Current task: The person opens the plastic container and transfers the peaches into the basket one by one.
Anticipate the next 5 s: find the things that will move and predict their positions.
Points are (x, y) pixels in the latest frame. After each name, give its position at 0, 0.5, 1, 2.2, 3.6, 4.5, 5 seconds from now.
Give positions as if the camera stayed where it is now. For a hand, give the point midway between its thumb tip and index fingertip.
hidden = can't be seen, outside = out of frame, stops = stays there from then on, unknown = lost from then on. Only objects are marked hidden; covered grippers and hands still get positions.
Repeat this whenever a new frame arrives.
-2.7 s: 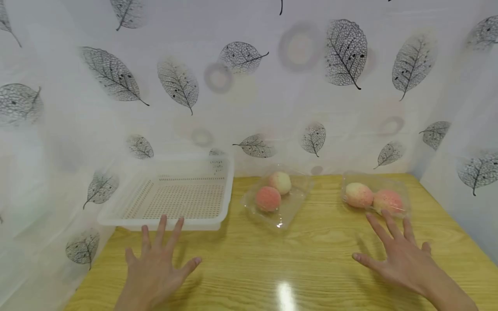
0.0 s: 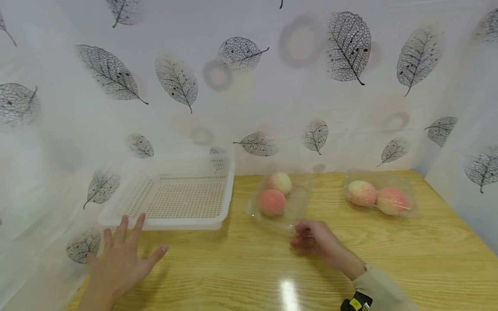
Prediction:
clear plastic clamshell container of peaches: (281, 199) (285, 199) (287, 198) (290, 196) (303, 213) (312, 243) (306, 258)
left hand: (153, 229) (164, 226) (172, 224) (174, 223) (203, 225) (217, 237) (219, 239)
right hand: (297, 232) (314, 227) (302, 229) (310, 219) (348, 228) (362, 248) (346, 248)

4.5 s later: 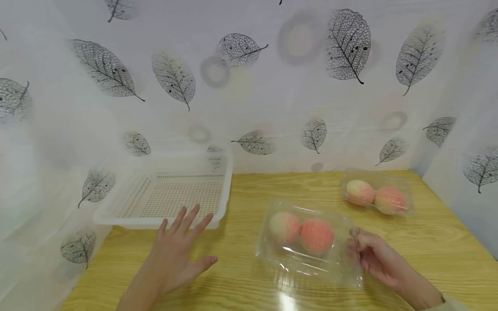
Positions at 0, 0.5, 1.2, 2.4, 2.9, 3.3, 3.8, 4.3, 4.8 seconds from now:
clear plastic clamshell container of peaches: (310, 243) (303, 258) (302, 247) (297, 235) (295, 228) (292, 227) stops
left hand: (214, 236) (217, 238) (235, 248) (257, 268) (257, 258) (262, 258) (265, 260) (259, 251) (262, 248)
right hand: (360, 248) (344, 248) (342, 240) (334, 222) (324, 222) (309, 243) (306, 242) stops

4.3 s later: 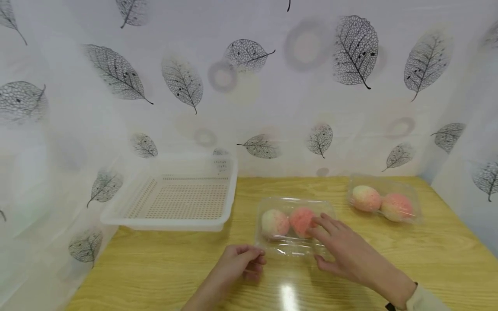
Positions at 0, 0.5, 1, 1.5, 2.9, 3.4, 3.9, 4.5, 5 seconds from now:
right hand: (310, 245) (312, 245) (311, 245) (309, 244) (299, 240) (308, 243) (310, 245) (310, 244) (300, 241)

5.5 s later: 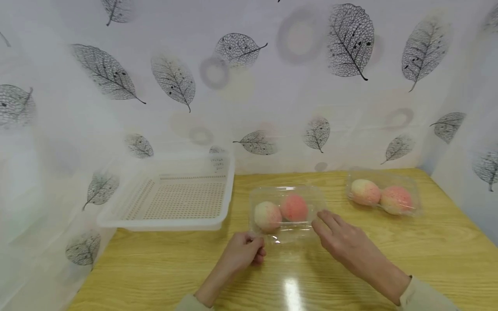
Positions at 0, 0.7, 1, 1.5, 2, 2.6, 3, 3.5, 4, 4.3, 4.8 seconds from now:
left hand: (263, 247) (269, 244) (283, 247) (305, 249) (310, 248) (308, 245) (304, 240) (254, 232) (256, 232) (262, 236) (264, 237)
right hand: (318, 229) (326, 237) (322, 240) (317, 243) (315, 243) (313, 234) (313, 234) (317, 231) (318, 226) (306, 223) (290, 225)

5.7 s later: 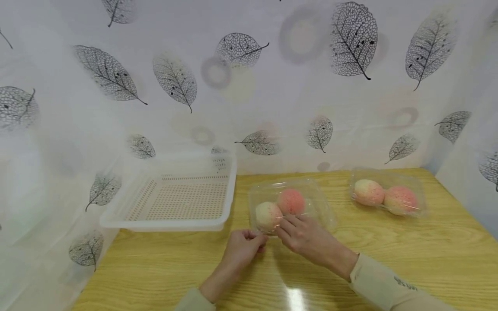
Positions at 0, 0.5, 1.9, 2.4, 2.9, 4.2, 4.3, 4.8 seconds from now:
left hand: (266, 240) (266, 241) (259, 234) (257, 234) (260, 234) (256, 228) stops
right hand: (280, 232) (279, 232) (280, 224) (282, 221) (292, 223) (329, 224) (328, 226) (332, 226)

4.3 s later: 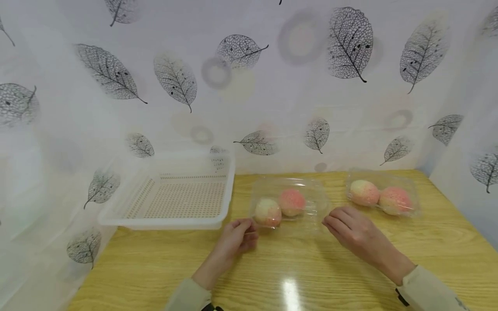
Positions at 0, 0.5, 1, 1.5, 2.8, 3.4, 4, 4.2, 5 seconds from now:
left hand: (253, 223) (256, 225) (259, 237) stops
right hand: (324, 224) (328, 224) (335, 213) (331, 193) (322, 179) stops

